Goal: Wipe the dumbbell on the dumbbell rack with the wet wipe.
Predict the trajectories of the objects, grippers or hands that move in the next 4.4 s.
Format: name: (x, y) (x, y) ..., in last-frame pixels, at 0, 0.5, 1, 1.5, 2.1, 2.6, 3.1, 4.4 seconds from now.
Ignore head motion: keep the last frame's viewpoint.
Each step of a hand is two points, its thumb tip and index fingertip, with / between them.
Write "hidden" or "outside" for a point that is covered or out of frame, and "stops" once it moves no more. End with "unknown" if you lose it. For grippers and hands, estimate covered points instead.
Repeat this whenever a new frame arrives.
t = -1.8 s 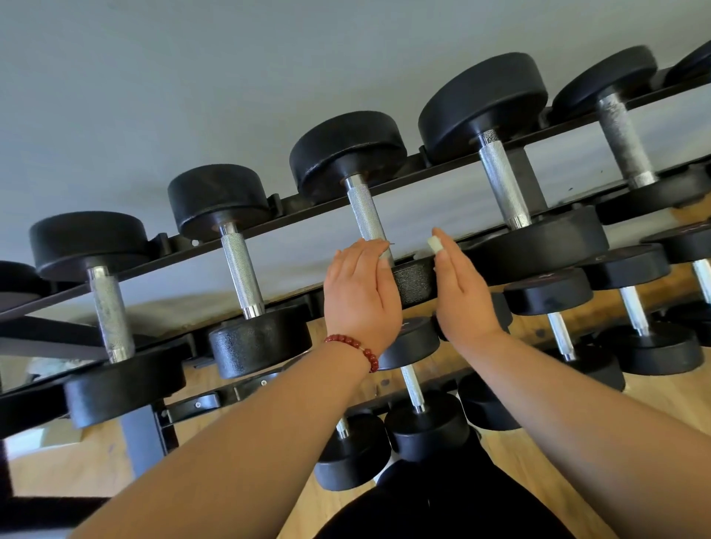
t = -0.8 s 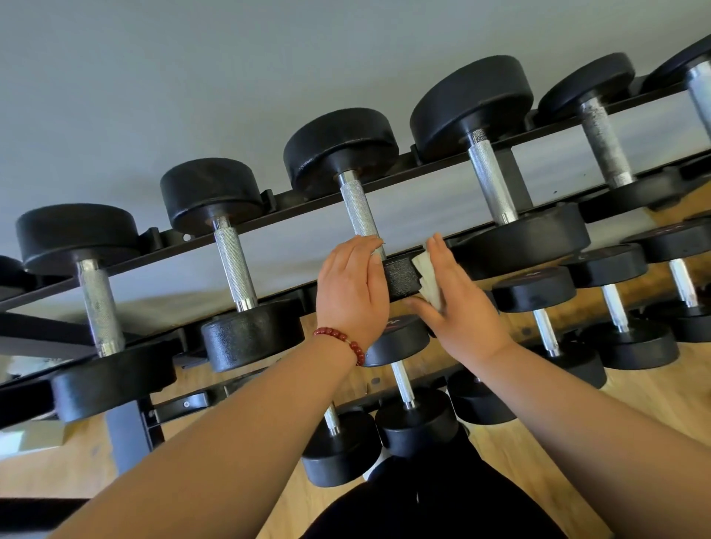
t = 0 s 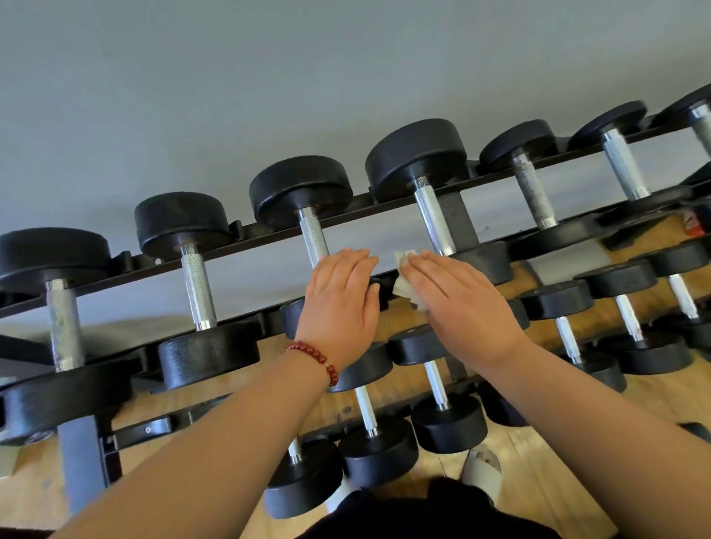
white wet wipe: (407, 282) (470, 239) (457, 216) (428, 198) (424, 197) (429, 207) (427, 207) (436, 218)
left hand: (371, 282)/(371, 261) (437, 252)/(419, 238) (434, 232)/(417, 221) (441, 222)/(422, 218) (433, 228)/(421, 220) (431, 228)/(418, 220) stops
right hand: (431, 309)/(408, 269) (497, 242)/(463, 222) (486, 222)/(454, 205) (450, 214)/(419, 199) (447, 205)/(419, 196) (451, 209)/(423, 207) (449, 216)/(418, 210) (454, 221)/(420, 223)

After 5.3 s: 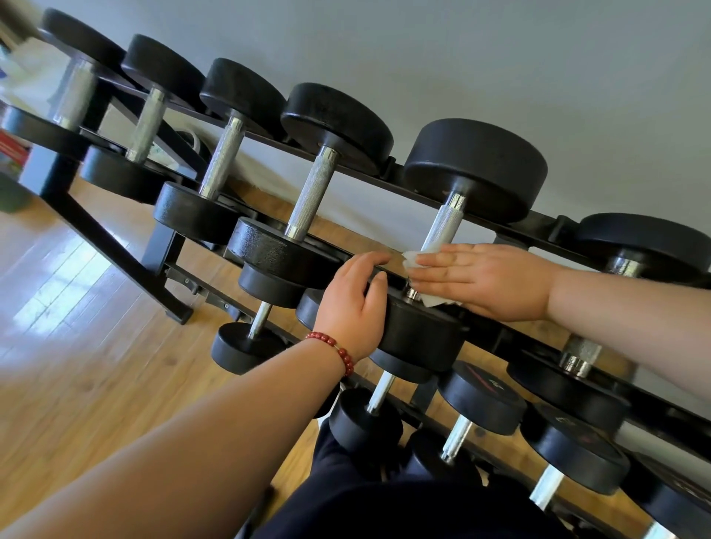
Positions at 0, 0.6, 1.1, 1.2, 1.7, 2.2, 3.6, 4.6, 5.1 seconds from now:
white wet wipe: (424, 277) (420, 269) (426, 253) (432, 254) (441, 243) (445, 246) (455, 217) (455, 211) (445, 223)
right hand: (447, 287)/(409, 276) (432, 282)/(398, 269) (416, 268)/(414, 239) (419, 265)/(439, 232) (424, 248)/(443, 242) (460, 228)/(433, 247) (447, 197)/(452, 209) (435, 193)/(438, 208) (419, 208)/(429, 214)

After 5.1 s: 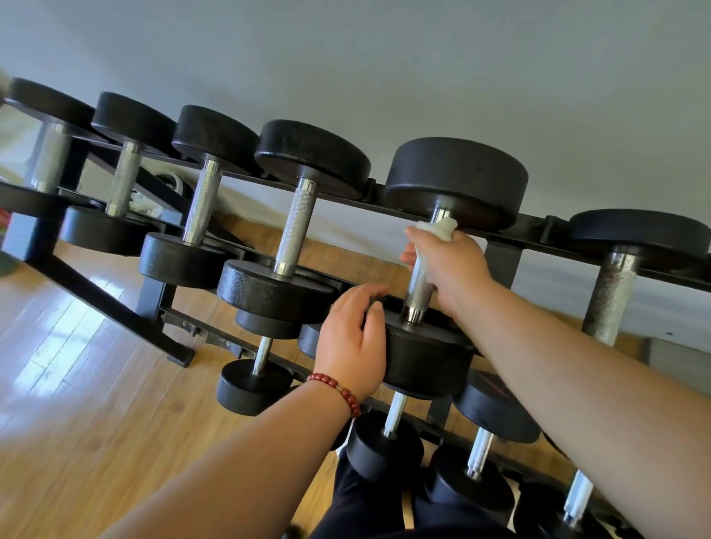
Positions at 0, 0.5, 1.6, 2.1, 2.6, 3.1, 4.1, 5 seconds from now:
white wet wipe: (433, 239) (434, 223) (418, 287) (418, 294) (416, 298) (414, 297) (415, 292) (428, 272)
left hand: (373, 302)/(390, 283) (374, 301)/(390, 282) (374, 301)/(391, 284) (373, 299)/(391, 283) (374, 301)/(394, 286) (373, 302)/(395, 287) (376, 301)/(393, 284) (429, 273)/(415, 244)
right hand: (405, 227)/(416, 231) (412, 207)/(421, 216) (393, 292)/(404, 284) (396, 299)/(401, 293) (392, 313)/(404, 297) (387, 307)/(402, 290) (398, 257)/(413, 265) (428, 279)/(434, 271)

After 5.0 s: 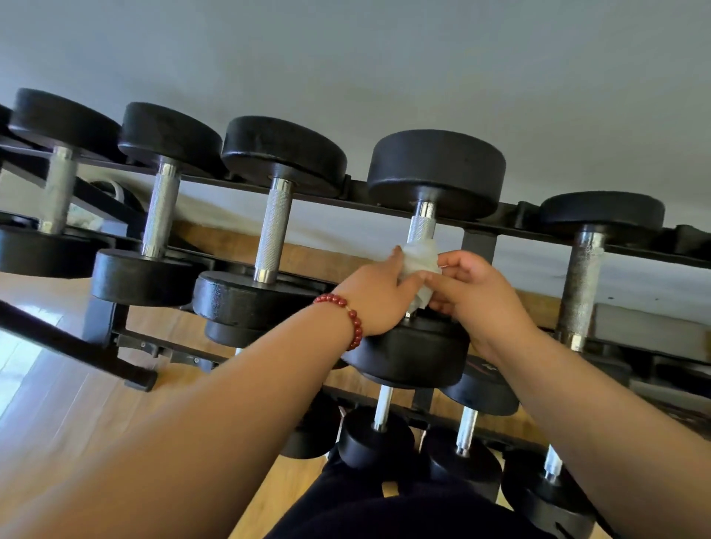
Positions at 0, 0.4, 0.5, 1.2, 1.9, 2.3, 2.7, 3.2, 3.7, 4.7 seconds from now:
white wet wipe: (420, 266) (421, 264) (422, 267) (418, 280) (423, 277) (438, 257) (435, 246) (431, 246) (437, 228) (428, 254)
left hand: (423, 267)/(402, 238) (434, 265)/(411, 248) (431, 269)/(412, 253) (446, 259)/(424, 258) (442, 253)/(412, 263) (435, 222)/(420, 236) (444, 224)/(420, 230) (452, 217)/(433, 247) (452, 205)/(432, 220) (456, 237)/(438, 258)
right hand: (421, 273)/(426, 264) (452, 279)/(446, 266) (451, 282)/(447, 270) (439, 283)/(433, 292) (444, 285)/(437, 297) (450, 284)/(435, 303) (445, 285)/(433, 304) (445, 295)/(433, 304) (446, 302)/(433, 310) (439, 298)/(430, 315)

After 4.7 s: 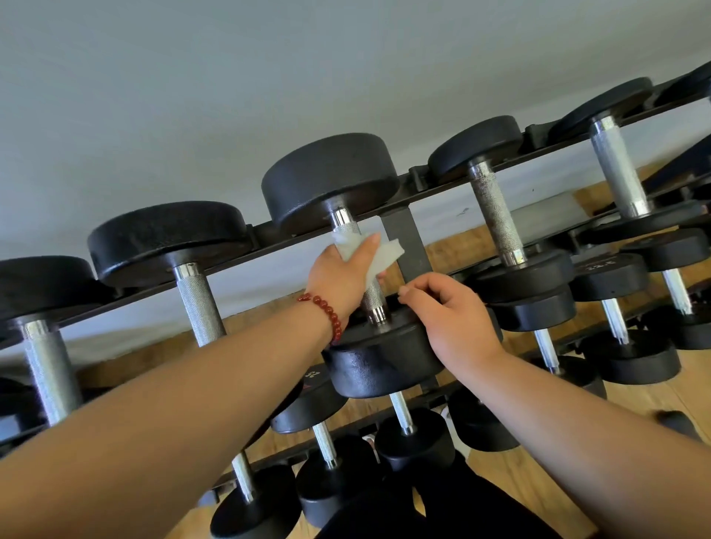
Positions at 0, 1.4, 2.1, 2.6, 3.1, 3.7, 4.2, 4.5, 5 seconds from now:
white wet wipe: (367, 252) (373, 300) (369, 306) (369, 298) (371, 298) (368, 297) (351, 302) (363, 321) (376, 327)
left hand: (384, 224)/(375, 251) (402, 304)/(391, 307) (406, 313)/(386, 307) (405, 308)/(394, 310) (413, 309)/(402, 308) (401, 302)/(400, 304) (361, 307)/(364, 302) (371, 332)/(360, 297) (383, 338)/(368, 306)
right hand: (401, 284)/(402, 304) (405, 284)/(403, 302) (406, 283)/(403, 303) (407, 281)/(402, 301) (407, 283)/(403, 301) (406, 281)/(404, 301) (408, 285)/(406, 304) (405, 293)/(401, 312) (408, 315)/(399, 296)

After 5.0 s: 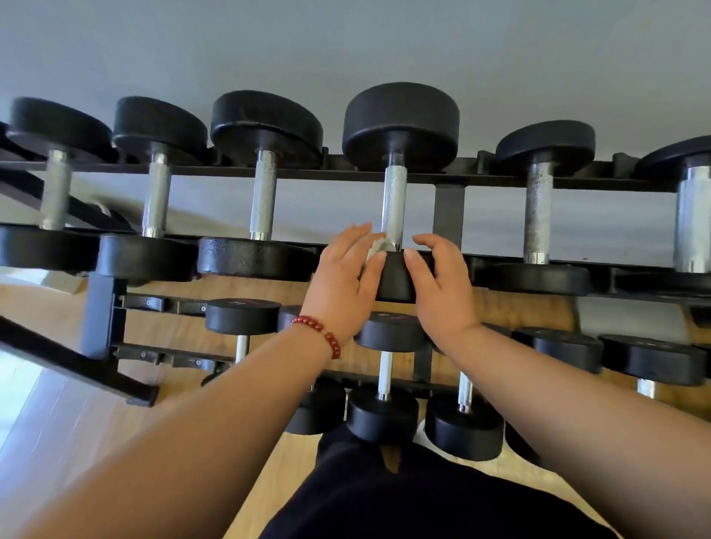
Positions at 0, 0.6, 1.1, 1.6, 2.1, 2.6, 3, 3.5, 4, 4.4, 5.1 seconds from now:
white wet wipe: (378, 247) (390, 272) (359, 246) (382, 263) (398, 265) (364, 276) (372, 282) (390, 270) (411, 245) (421, 262) (419, 272)
left hand: (378, 253)/(380, 230) (387, 283)/(376, 243) (350, 243)/(340, 222) (384, 269)/(363, 232) (390, 264)/(375, 217) (335, 259)/(351, 237) (343, 244)/(365, 231) (353, 238)/(378, 237) (366, 232)/(390, 235) (375, 231)/(390, 224) (374, 231)/(389, 225)
right hand: (408, 250)/(409, 238) (414, 249)/(408, 243) (415, 248)/(409, 248) (425, 250)/(410, 245) (428, 257)/(421, 228) (374, 279)/(371, 256) (378, 279)/(386, 242) (398, 267)/(420, 238) (402, 245)/(438, 218) (437, 241)/(452, 229) (430, 242)/(444, 222)

